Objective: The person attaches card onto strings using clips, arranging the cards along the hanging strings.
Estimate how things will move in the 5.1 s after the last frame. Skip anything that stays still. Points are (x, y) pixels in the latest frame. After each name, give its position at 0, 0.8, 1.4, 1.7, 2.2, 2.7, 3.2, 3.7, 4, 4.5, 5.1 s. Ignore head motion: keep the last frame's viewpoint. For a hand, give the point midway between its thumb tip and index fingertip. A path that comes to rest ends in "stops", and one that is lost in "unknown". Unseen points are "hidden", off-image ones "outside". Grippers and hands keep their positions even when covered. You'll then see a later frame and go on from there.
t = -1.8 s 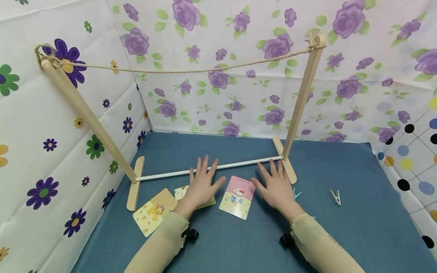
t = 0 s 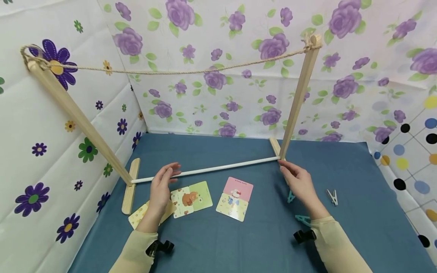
left hand: (173, 164) (146, 169) (129, 173) (123, 175) (118, 177) (118, 172) (117, 164) (120, 162) stops
right hand: (276, 162) (284, 162) (290, 157) (290, 155) (290, 145) (290, 140) (287, 136) (280, 137) stops

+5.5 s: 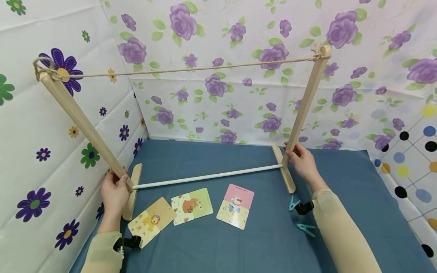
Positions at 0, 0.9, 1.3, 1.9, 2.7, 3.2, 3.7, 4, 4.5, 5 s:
wooden rack with string and white crossbar: (209, 177) (217, 175) (223, 173) (231, 171) (235, 171) stops
left hand: (123, 168) (135, 162) (143, 157) (154, 150) (159, 148) (160, 148) (158, 150) stops
right hand: (281, 145) (293, 146) (301, 147) (311, 150) (315, 152) (317, 153) (318, 155) stops

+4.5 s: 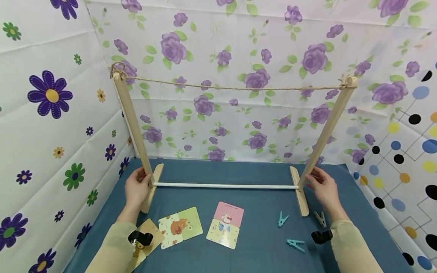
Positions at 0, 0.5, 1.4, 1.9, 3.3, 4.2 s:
left hand: (146, 169) (147, 169) (143, 179) (143, 193) (145, 221) (141, 229)
right hand: (303, 168) (304, 169) (303, 178) (299, 187) (289, 229) (293, 242)

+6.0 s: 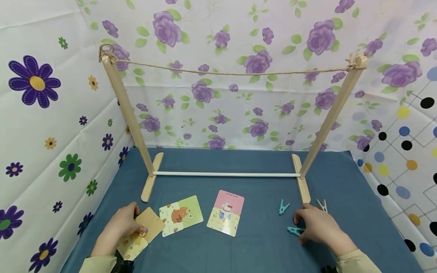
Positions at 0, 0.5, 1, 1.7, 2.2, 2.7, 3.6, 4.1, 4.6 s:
yellow lion card: (141, 234) (140, 235) (139, 234) (141, 229) (148, 219) (157, 207) (161, 196) (164, 193) (165, 191)
teal clothespin: (296, 231) (296, 228) (296, 224) (292, 215) (291, 205) (288, 203) (285, 189) (282, 186) (281, 181)
left hand: (143, 219) (143, 221) (144, 218) (141, 214) (145, 206) (150, 201) (154, 190) (157, 186) (157, 183)
right hand: (293, 231) (293, 230) (291, 224) (288, 215) (285, 204) (285, 202) (284, 187) (282, 185) (284, 180)

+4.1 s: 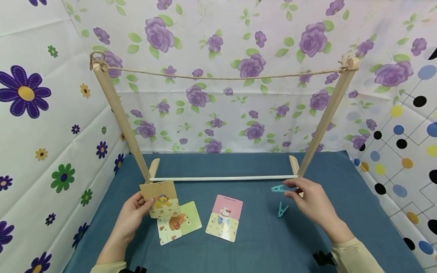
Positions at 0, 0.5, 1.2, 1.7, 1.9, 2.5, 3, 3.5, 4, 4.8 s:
yellow lion card: (160, 199) (162, 198) (159, 192) (162, 190) (162, 190) (166, 181) (166, 166) (167, 151) (168, 142) (164, 124)
teal clothespin: (280, 189) (279, 183) (277, 181) (276, 168) (274, 163) (273, 147) (267, 133) (257, 114) (248, 98) (223, 77)
left hand: (153, 192) (154, 190) (151, 184) (154, 182) (154, 182) (159, 176) (159, 163) (159, 149) (160, 139) (155, 122)
right hand: (280, 187) (281, 182) (278, 178) (280, 165) (279, 160) (275, 142) (271, 129) (261, 109) (252, 94) (225, 74)

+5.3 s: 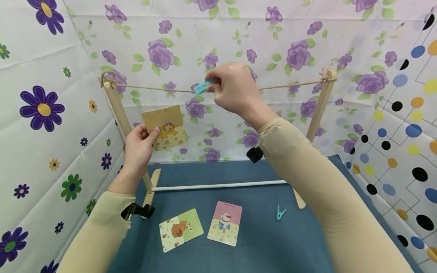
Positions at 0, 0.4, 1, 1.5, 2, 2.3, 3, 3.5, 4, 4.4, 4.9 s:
yellow lion card: (165, 127) (167, 124) (167, 121) (168, 118) (167, 119) (167, 119) (167, 118) (168, 120) (169, 121) (168, 122) (175, 123)
teal clothespin: (203, 87) (195, 84) (182, 85) (180, 86) (178, 90) (179, 92) (178, 94) (176, 99) stops
left hand: (157, 127) (160, 122) (160, 119) (161, 116) (160, 116) (160, 115) (160, 115) (162, 118) (162, 118) (160, 119) (153, 128)
right hand: (206, 85) (199, 81) (187, 81) (185, 83) (183, 87) (181, 89) (182, 92) (179, 96) (180, 98) (173, 97) (197, 120)

